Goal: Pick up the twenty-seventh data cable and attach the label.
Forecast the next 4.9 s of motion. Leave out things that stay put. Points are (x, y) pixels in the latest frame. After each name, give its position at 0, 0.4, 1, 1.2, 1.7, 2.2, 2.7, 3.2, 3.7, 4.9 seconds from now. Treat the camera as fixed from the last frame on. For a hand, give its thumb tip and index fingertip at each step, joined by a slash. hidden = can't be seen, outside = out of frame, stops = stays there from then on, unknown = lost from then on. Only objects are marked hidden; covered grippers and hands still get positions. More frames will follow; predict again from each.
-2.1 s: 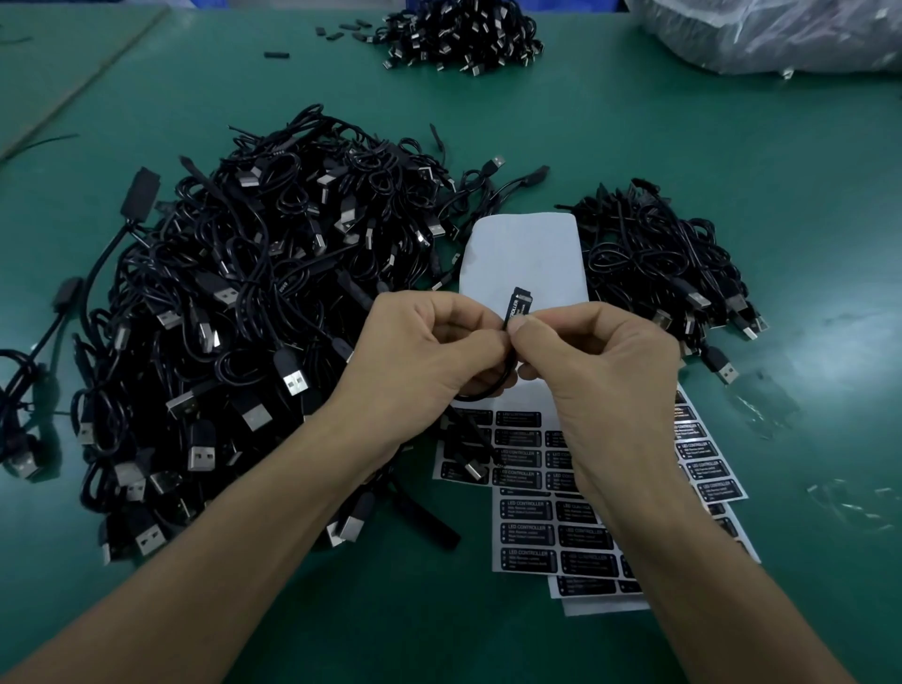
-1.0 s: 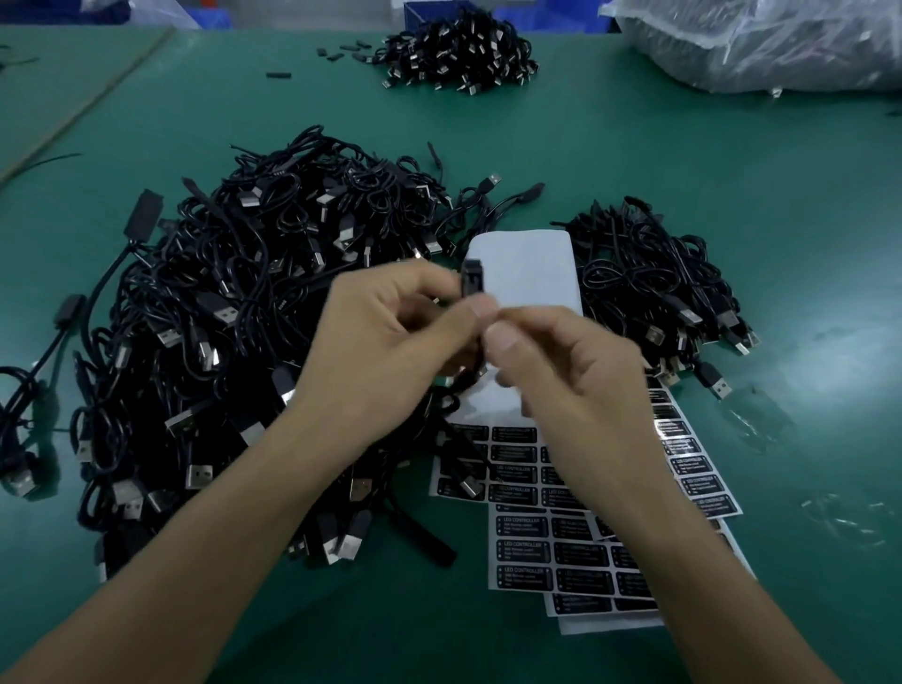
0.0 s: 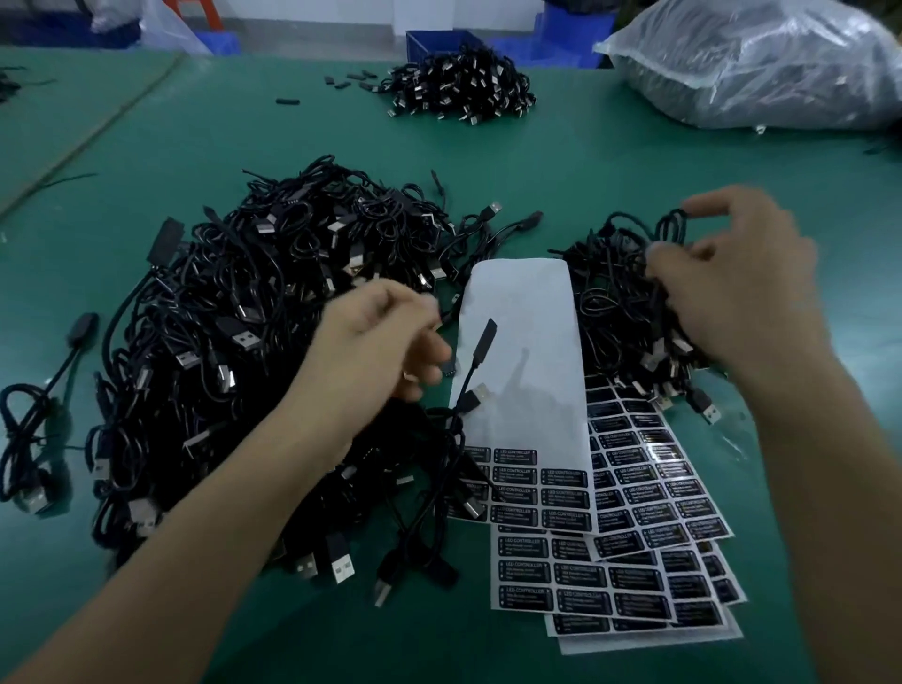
black USB data cable: (648, 247) (628, 257) (636, 285) stops
black USB data cable: (440, 465) (435, 475) (423, 482) (419, 482) (419, 486) (404, 521) (402, 528) (404, 526) (403, 530) (415, 510)
small black printed label: (516, 457) (516, 457) (516, 457) (516, 457) (511, 452) (509, 451) (506, 457) (504, 463) (502, 469) (526, 372)
left hand: (428, 303)/(434, 325) (475, 375)/(464, 391) (457, 389)/(457, 404) (419, 384)/(466, 361) (473, 319)/(493, 378) (514, 376)/(473, 408) (519, 454)/(477, 418) (521, 444)/(492, 417) (504, 435)/(483, 416) (453, 346)/(475, 389)
right hand: (652, 241)/(669, 206) (632, 266)/(659, 248) (544, 356)/(531, 371) (557, 377)/(573, 373) (537, 434)/(542, 319) (532, 447)/(531, 328) (537, 452)/(525, 343) (525, 447)/(523, 343) (530, 446)/(527, 348) (526, 378)/(527, 383)

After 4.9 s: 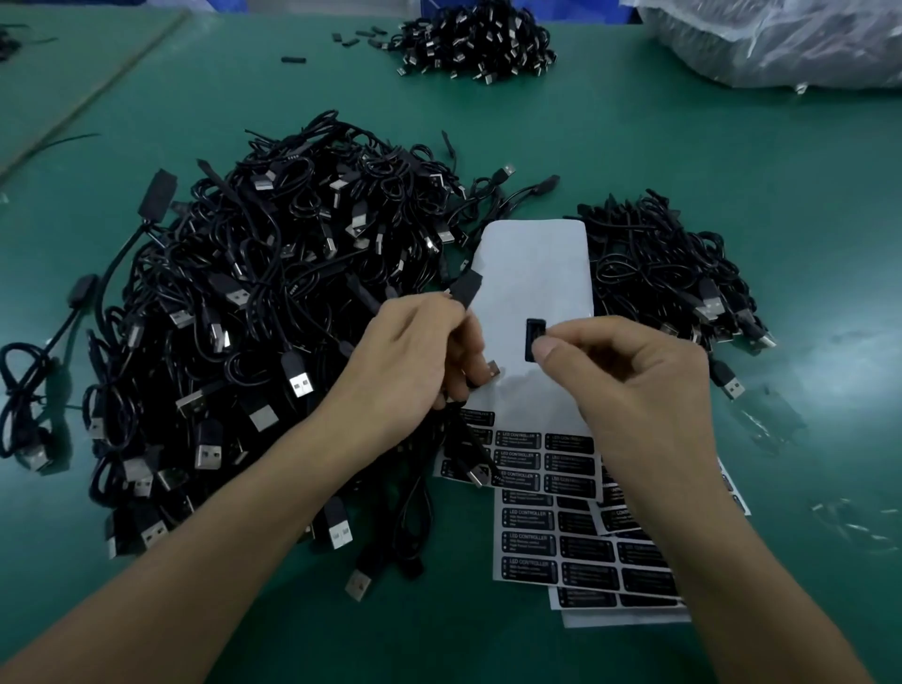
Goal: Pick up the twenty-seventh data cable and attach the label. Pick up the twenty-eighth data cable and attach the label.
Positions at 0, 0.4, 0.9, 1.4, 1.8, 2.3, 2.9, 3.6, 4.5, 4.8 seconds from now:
black USB data cable: (414, 479) (425, 481) (437, 480) (468, 489) (470, 490) (470, 495) (475, 498) (465, 504) (705, 222) (692, 236)
small black printed label: (536, 338) (546, 321) (545, 321) (537, 328) (532, 329) (528, 329) (530, 328) (534, 345) (618, 164) (628, 178)
left hand: (459, 310)/(481, 357) (499, 327)/(520, 335) (516, 367)/(530, 353) (522, 370)/(534, 346) (525, 370)/(541, 353) (524, 373)/(533, 354) (525, 377)/(533, 358) (536, 365)/(537, 368) (391, 238)/(411, 270) (483, 345)/(478, 354)
right hand: (536, 345)/(537, 350) (555, 338)/(541, 333) (552, 338)/(538, 335) (551, 337)/(536, 334) (534, 335)/(534, 338) (528, 337)/(533, 337) (526, 343)/(564, 316) (553, 312)/(534, 353) (701, 217)/(701, 253) (671, 244)/(702, 244)

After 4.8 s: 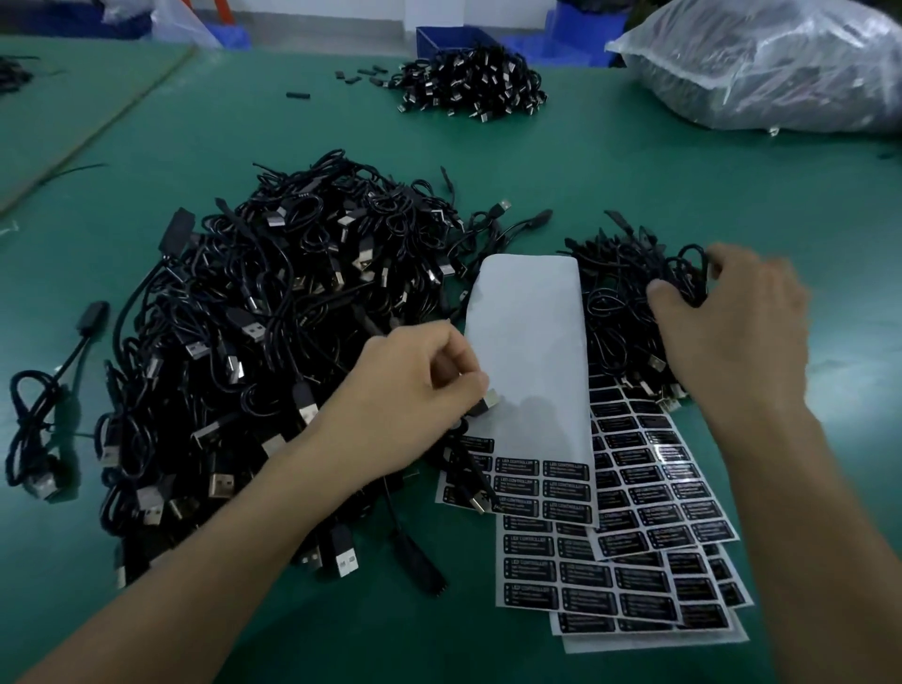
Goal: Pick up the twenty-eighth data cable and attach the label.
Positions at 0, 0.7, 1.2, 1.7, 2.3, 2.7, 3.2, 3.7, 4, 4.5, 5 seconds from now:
black USB data cable: (676, 275) (667, 294) stops
black USB data cable: (454, 420) (444, 397) (429, 409) (441, 365) (576, 255) (470, 364) (510, 388) (477, 376) (480, 382) (468, 361) (465, 356)
white backing sheet with black labels: (524, 389) (524, 389) (524, 389) (524, 389) (524, 389) (524, 389) (524, 389) (524, 389) (527, 380) stops
small black printed label: (476, 444) (476, 444) (476, 444) (476, 444) (476, 444) (476, 444) (476, 444) (476, 444) (478, 439) (480, 430) (483, 422)
left hand: (484, 374)/(480, 383) (477, 394)/(456, 399) (458, 348)/(436, 363) (446, 320)/(430, 343) (456, 384)/(456, 374) (436, 319)/(448, 307) (515, 369)/(492, 434) (484, 376)/(465, 400) (492, 441)/(462, 417) (493, 432)/(458, 402) (518, 436)/(462, 397)
right hand: (658, 280)/(686, 280) (549, 321)/(544, 323) (419, 453)/(431, 438) (519, 391)/(487, 401) (672, 306)/(670, 289) (580, 397)/(564, 373) (518, 395)/(536, 378) (569, 379)/(582, 347) (521, 412)/(538, 301) (533, 417)/(500, 341) (527, 406)/(515, 322)

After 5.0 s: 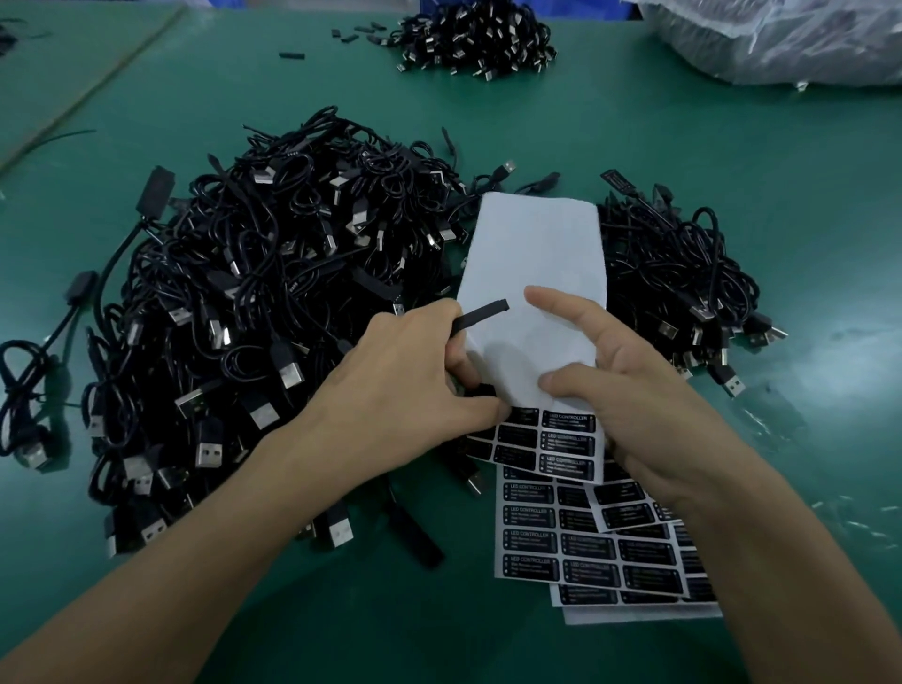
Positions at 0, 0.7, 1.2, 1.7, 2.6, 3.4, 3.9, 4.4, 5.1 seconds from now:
black USB data cable: (462, 323) (463, 329) (459, 327) (454, 324) (406, 281) (409, 284) (472, 311) (496, 345) (480, 397)
white backing sheet with black labels: (528, 341) (519, 343) (517, 342) (519, 345) (522, 368) stops
small black printed label: (482, 392) hidden hidden hidden (468, 358) (481, 361) (520, 313) (527, 311) (514, 322)
left hand: (520, 407)/(461, 366) (506, 410)/(456, 373) (491, 406)/(445, 370) (468, 394)/(432, 365) (456, 355)/(417, 329) (465, 353)/(407, 319) (468, 310)/(476, 354) (510, 352)/(521, 339) (506, 355)/(500, 346)
right hand: (530, 377)/(517, 286) (521, 391)/(511, 271) (519, 392)/(513, 283) (520, 392)/(516, 288) (500, 415)/(511, 297) (485, 370)/(487, 379) (524, 321)/(519, 334) (528, 317)/(522, 318) (518, 322)/(516, 329)

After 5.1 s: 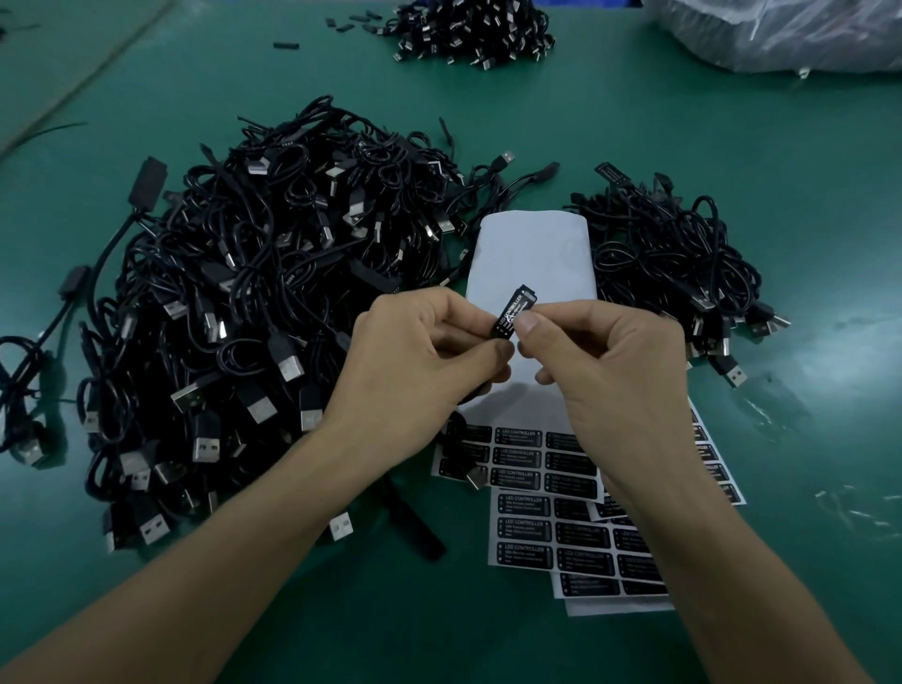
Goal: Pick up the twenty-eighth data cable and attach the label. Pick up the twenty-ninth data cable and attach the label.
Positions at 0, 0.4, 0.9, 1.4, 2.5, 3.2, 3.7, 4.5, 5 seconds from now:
black USB data cable: (481, 389) (482, 390) (482, 395) (483, 397) (470, 397) (612, 280) (682, 221) (688, 237) (688, 237)
small black printed label: (514, 312) (516, 313) (518, 315) (517, 313) (504, 312) (593, 207) (641, 150) (637, 160) (637, 160)
left hand: (507, 347)/(501, 338) (512, 348)/(501, 343) (514, 354)/(502, 348) (497, 334)/(500, 349) (510, 331)/(512, 343) (337, 173)/(388, 218) (484, 332)/(470, 347) (340, 284)/(302, 231) (304, 261)/(368, 223)
right hand: (519, 312)/(517, 320) (518, 315)/(517, 325) (514, 322)/(516, 326) (511, 324)/(515, 326) (536, 287)/(513, 279) (577, 261)/(583, 236) (663, 224)/(728, 169) (552, 322)/(543, 312) (558, 321)/(548, 311)

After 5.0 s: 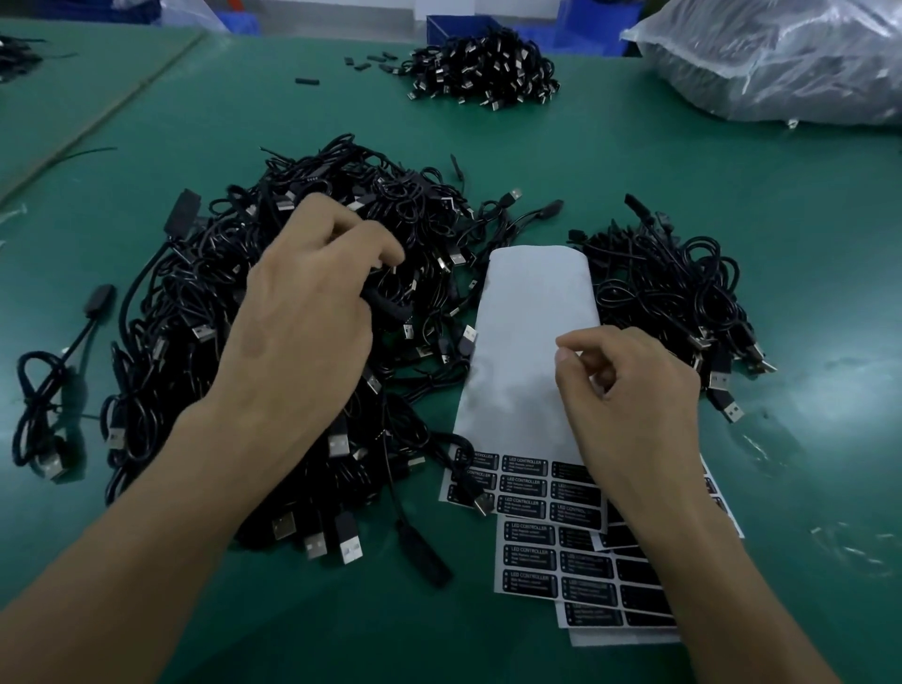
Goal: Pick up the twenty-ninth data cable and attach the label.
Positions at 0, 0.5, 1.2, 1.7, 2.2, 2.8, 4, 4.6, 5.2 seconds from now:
black USB data cable: (378, 282) (496, 314) (462, 326) (472, 354) (505, 373) (521, 385) (507, 369) (456, 327) (479, 328)
white backing sheet with black labels: (527, 384) (527, 384) (527, 384) (527, 384) (527, 384) (535, 364) (525, 381) (522, 374) (522, 374)
small black printed label: (571, 472) (571, 472) (571, 472) (571, 472) (571, 472) (557, 457) (540, 471) (523, 398) (548, 359)
left hand: (326, 290)/(388, 256) (480, 322)/(484, 298) (442, 333)/(431, 283) (519, 344)/(522, 311) (515, 367)/(497, 412) (582, 479)/(515, 427) (550, 450)/(493, 409) (512, 397)/(462, 366) (479, 318)/(480, 376)
right hand: (563, 353)/(554, 343) (508, 371)/(529, 285) (574, 332)/(549, 341) (553, 367)/(549, 382) (579, 392)/(580, 339) (556, 432)/(554, 346) (548, 443)/(565, 396) (529, 421)/(548, 411) (547, 367)/(547, 376)

